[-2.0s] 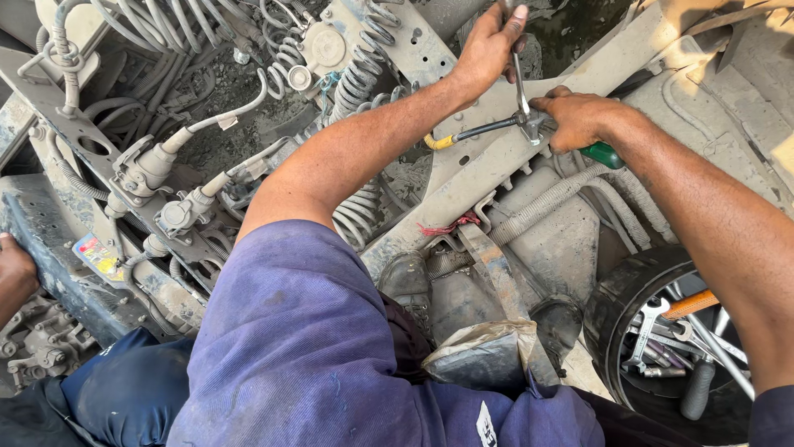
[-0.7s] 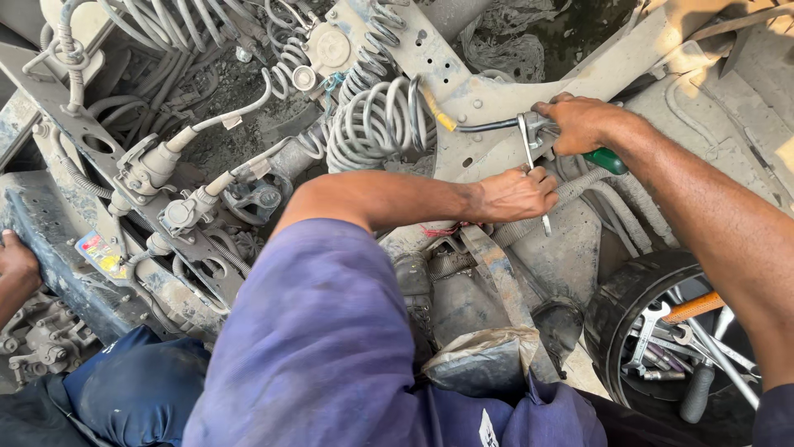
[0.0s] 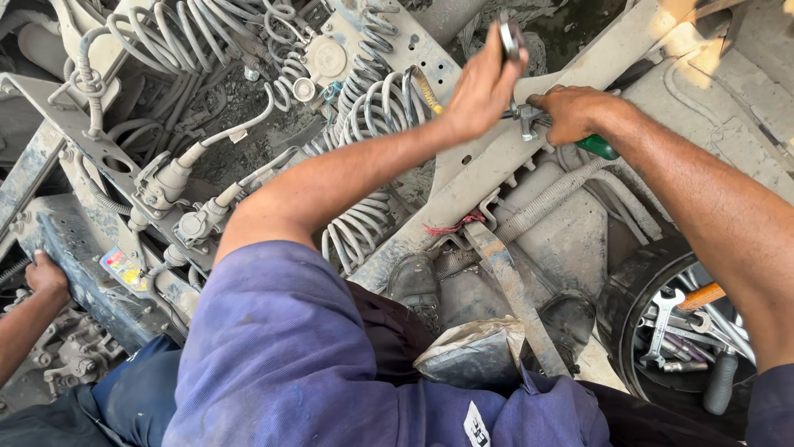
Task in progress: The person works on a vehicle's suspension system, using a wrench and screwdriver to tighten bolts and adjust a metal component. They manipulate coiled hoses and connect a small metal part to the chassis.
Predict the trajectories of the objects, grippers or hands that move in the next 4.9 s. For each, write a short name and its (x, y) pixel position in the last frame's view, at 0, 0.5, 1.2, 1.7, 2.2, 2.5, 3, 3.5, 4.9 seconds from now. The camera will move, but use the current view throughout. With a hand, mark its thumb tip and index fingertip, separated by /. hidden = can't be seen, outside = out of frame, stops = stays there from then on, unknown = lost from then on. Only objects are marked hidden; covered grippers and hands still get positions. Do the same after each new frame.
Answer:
silver open-end wrench: (510, 43) (507, 62) (509, 65) (511, 67) (509, 62) (500, 65) (494, 73) (509, 82) (525, 104)
green-handled screwdriver: (591, 144) (595, 146) (597, 152) (594, 154) (590, 157) (578, 166) (574, 177) stops
metal air hose coupling: (532, 118) (535, 121) (537, 123) (534, 123) (533, 120) (547, 118) (548, 123) (547, 123) (555, 127)
coiled air hose with yellow wrap: (378, 118) (376, 115) (383, 113) (380, 114) (382, 109) (379, 132) (382, 152) (381, 151) (383, 164)
left hand: (534, 51)/(525, 40) outside outside/(537, 1) (524, 3)/(532, 14) (521, 8)/(531, 17) (510, 23)/(518, 40) (492, 41)/(501, 57) (507, 39)/(509, 45) (529, 115)/(527, 115)
right hand: (557, 142)/(527, 103) (557, 143)/(525, 94) (565, 143)/(530, 98) (559, 145)/(528, 100) (549, 148)/(527, 98) (542, 148)/(561, 119) (550, 152)/(549, 142) (546, 109)/(540, 136) (559, 107)/(544, 134)

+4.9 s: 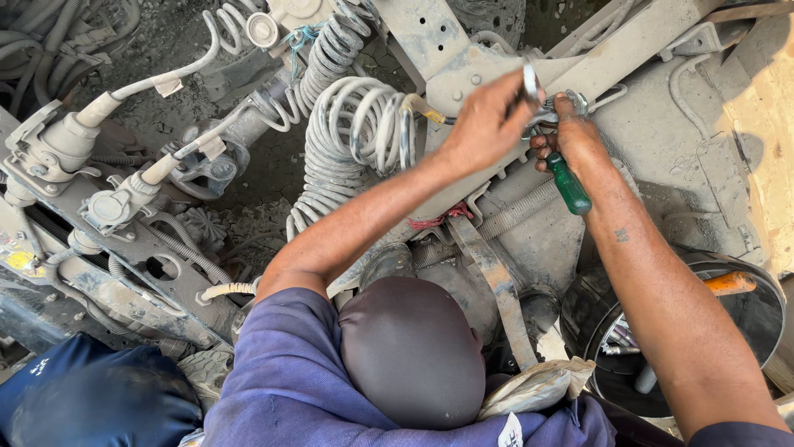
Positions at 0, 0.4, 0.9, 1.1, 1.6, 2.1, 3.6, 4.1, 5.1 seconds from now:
silver open-end wrench: (531, 84) (524, 171) (539, 163) (525, 150) (515, 143) (513, 161) (512, 209) (531, 182) (513, 168)
green-handled screwdriver: (558, 166) (562, 164) (564, 159) (560, 163) (546, 171) (545, 196) (580, 148) (576, 154) (573, 168)
metal air hose coupling: (552, 112) (543, 112) (547, 109) (543, 114) (545, 121) (571, 124) (589, 146) (583, 154) (588, 162)
coiled air hose with yellow wrap: (354, 130) (350, 152) (353, 140) (353, 139) (359, 128) (365, 128) (377, 147) (385, 149) (391, 140)
left hand: (534, 99)/(529, 96) (518, 182)/(544, 165) (543, 147)/(536, 136) (539, 132)/(512, 124) (533, 108)/(509, 98) (543, 122)/(531, 98) (561, 156)/(554, 160) (541, 190)/(516, 190) (507, 179)/(498, 172)
right hand: (561, 91)/(539, 118) (561, 85)/(538, 110) (564, 82)/(540, 102) (562, 86)/(534, 115) (549, 108)/(524, 131) (549, 156)/(534, 162) (636, 136)/(593, 125) (609, 147)/(585, 138) (617, 148)/(579, 148)

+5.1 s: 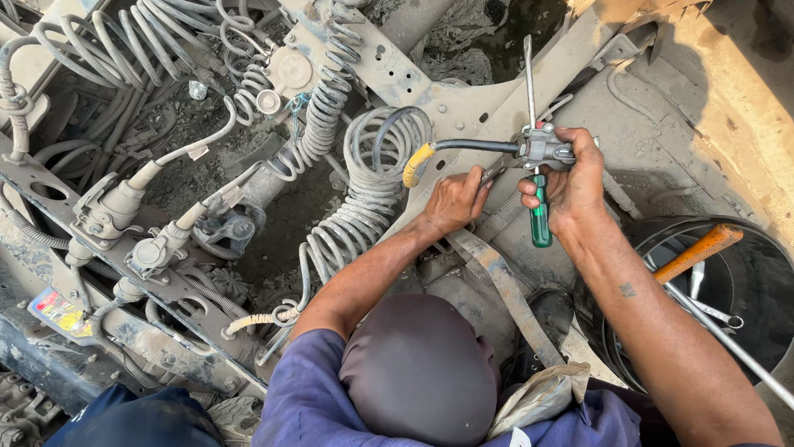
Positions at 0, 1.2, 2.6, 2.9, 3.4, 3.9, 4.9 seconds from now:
silver open-end wrench: (491, 175) (497, 160) (469, 164) (473, 151) (480, 141) (485, 152) (483, 154)
green-handled screwdriver: (535, 155) (532, 157) (489, 171) (497, 163) (504, 165) (505, 162) (498, 165)
metal air hose coupling: (546, 148) (544, 162) (500, 180) (509, 174) (517, 176) (517, 175) (511, 180)
coiled air hose with yellow wrap: (378, 161) (377, 161) (365, 151) stops
left hand: (489, 186)/(479, 181) (488, 160)/(481, 149) (503, 131)/(503, 143) (484, 100)/(489, 111) (482, 100)/(487, 103) (482, 109)/(489, 110) (483, 111)/(489, 113)
right hand: (564, 130)/(536, 139) (562, 145)/(528, 144) (517, 166)/(495, 160) (520, 164)/(493, 153) (527, 169)/(500, 159) (529, 166)/(499, 156) (521, 172)/(499, 163)

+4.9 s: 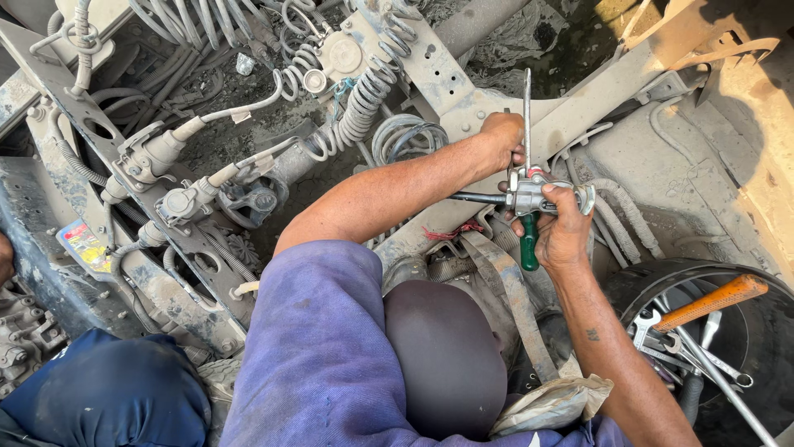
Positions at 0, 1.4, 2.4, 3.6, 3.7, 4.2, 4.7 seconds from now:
silver open-end wrench: (512, 168) (514, 134) (535, 85) (532, 185) (534, 185) (515, 185) (508, 154)
green-handled screwdriver: (527, 178) (527, 180) (517, 228) (553, 124) (559, 122) (550, 125) (542, 133)
metal air hose coupling: (537, 195) (537, 193) (534, 191) (563, 115) (568, 114) (562, 128) (556, 147)
coiled air hose with yellow wrap: (404, 143) (407, 148) (395, 145) (367, 136) (371, 135) (358, 164) (333, 190)
left hand: (520, 126)/(526, 128) (521, 84)/(525, 86) (549, 72)/(546, 82) (538, 220)/(539, 232) (536, 220)/(541, 194) (512, 230)/(516, 223) (491, 157)/(490, 150)
right hand: (550, 188)/(528, 177) (551, 182)/(529, 176) (535, 172)/(521, 179) (585, 90)/(564, 98) (594, 88)/(570, 96) (583, 101)/(553, 109) (578, 122)/(531, 132)

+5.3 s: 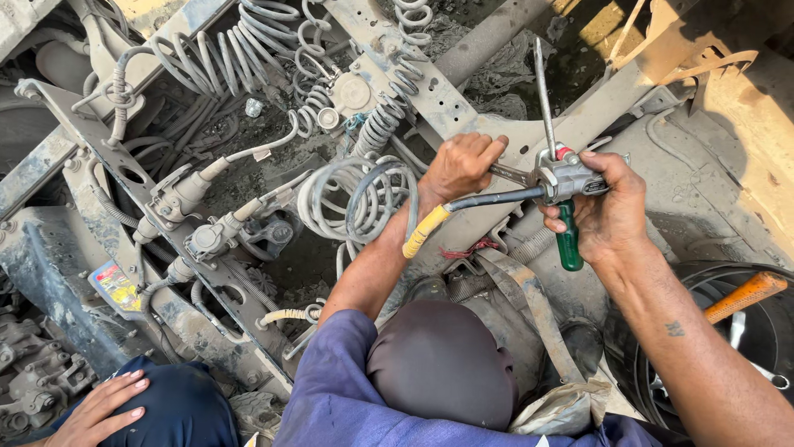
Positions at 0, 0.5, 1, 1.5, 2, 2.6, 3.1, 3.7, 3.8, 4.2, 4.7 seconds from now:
silver open-end wrench: (506, 173) (502, 160) (494, 166) (500, 184) (497, 181) (483, 186) (480, 169) (482, 179) (491, 193) (562, 222) (547, 191)
green-handled screwdriver: (555, 168) (547, 206) (524, 210) (528, 213) (523, 213) (516, 214) (512, 205) (506, 201) (513, 226) (496, 138) (555, 143)
metal air hose coupling: (569, 179) (564, 203) (537, 213) (539, 210) (535, 210) (523, 214) (523, 206) (514, 201) (505, 204) (517, 175) (566, 144)
coiled air hose with yellow wrap: (357, 205) (343, 214) (357, 208) (360, 210) (362, 215) (353, 208) (355, 210) (354, 211) (354, 213) (346, 216) (358, 211)
left hand: (485, 164)/(503, 139) (501, 119)/(474, 97) (504, 141)/(476, 128) (504, 174)/(483, 140) (494, 234)/(494, 235) (463, 118)/(482, 139) (446, 79)/(460, 105) (443, 57)/(460, 81) (466, 60)/(479, 81) (596, 264)/(585, 212) (560, 263)/(544, 241)
right hand: (590, 154)/(557, 166) (572, 180)/(545, 192) (553, 197)/(522, 198) (549, 194)/(525, 200) (541, 193)/(522, 194) (529, 195)/(510, 202) (531, 182)/(516, 194) (517, 180)/(505, 189) (514, 181)/(503, 188) (521, 176)/(507, 174) (578, 120)/(556, 129)

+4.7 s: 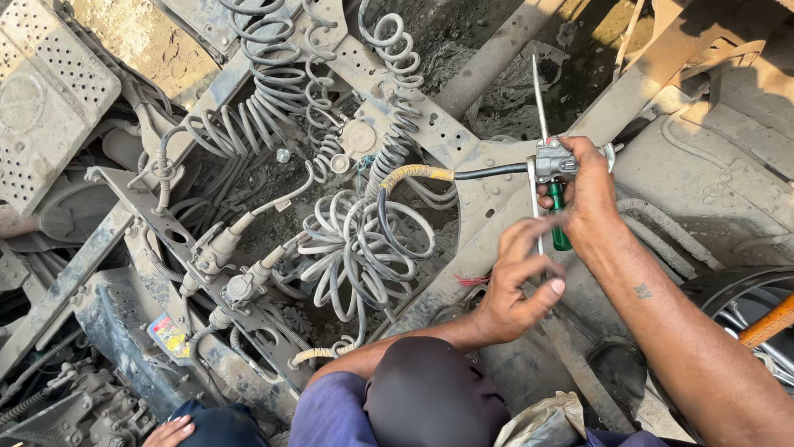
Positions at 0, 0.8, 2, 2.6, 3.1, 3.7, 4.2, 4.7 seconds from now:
silver open-end wrench: (536, 214) (538, 229) (524, 232) (521, 239) (523, 243) (516, 220) (509, 188) (499, 165)
green-handled screwdriver: (548, 161) (549, 161) (539, 201) (543, 205) (528, 217) (519, 217) (531, 203) (532, 209)
metal air hose coupling: (560, 161) (561, 164) (552, 202) (552, 204) (541, 219) (531, 224) (544, 215) (547, 215)
coiled air hose with yellow wrap: (366, 248) (357, 262) (340, 264) (337, 265) (324, 253) (325, 259) (320, 258) (316, 256)
left hand: (556, 285)/(541, 263) (545, 294)/(539, 284) (513, 229)/(508, 214) (516, 287)/(524, 289) (507, 220)/(516, 251) (516, 195)/(527, 199) (509, 145)/(506, 150) (464, 90)/(470, 105)
right hand: (567, 137)/(548, 148) (573, 140)/(541, 153) (564, 178)/(525, 189) (563, 183)/(532, 191) (550, 199)/(522, 208) (541, 200)/(524, 212) (557, 194)/(541, 202) (556, 194)/(535, 203)

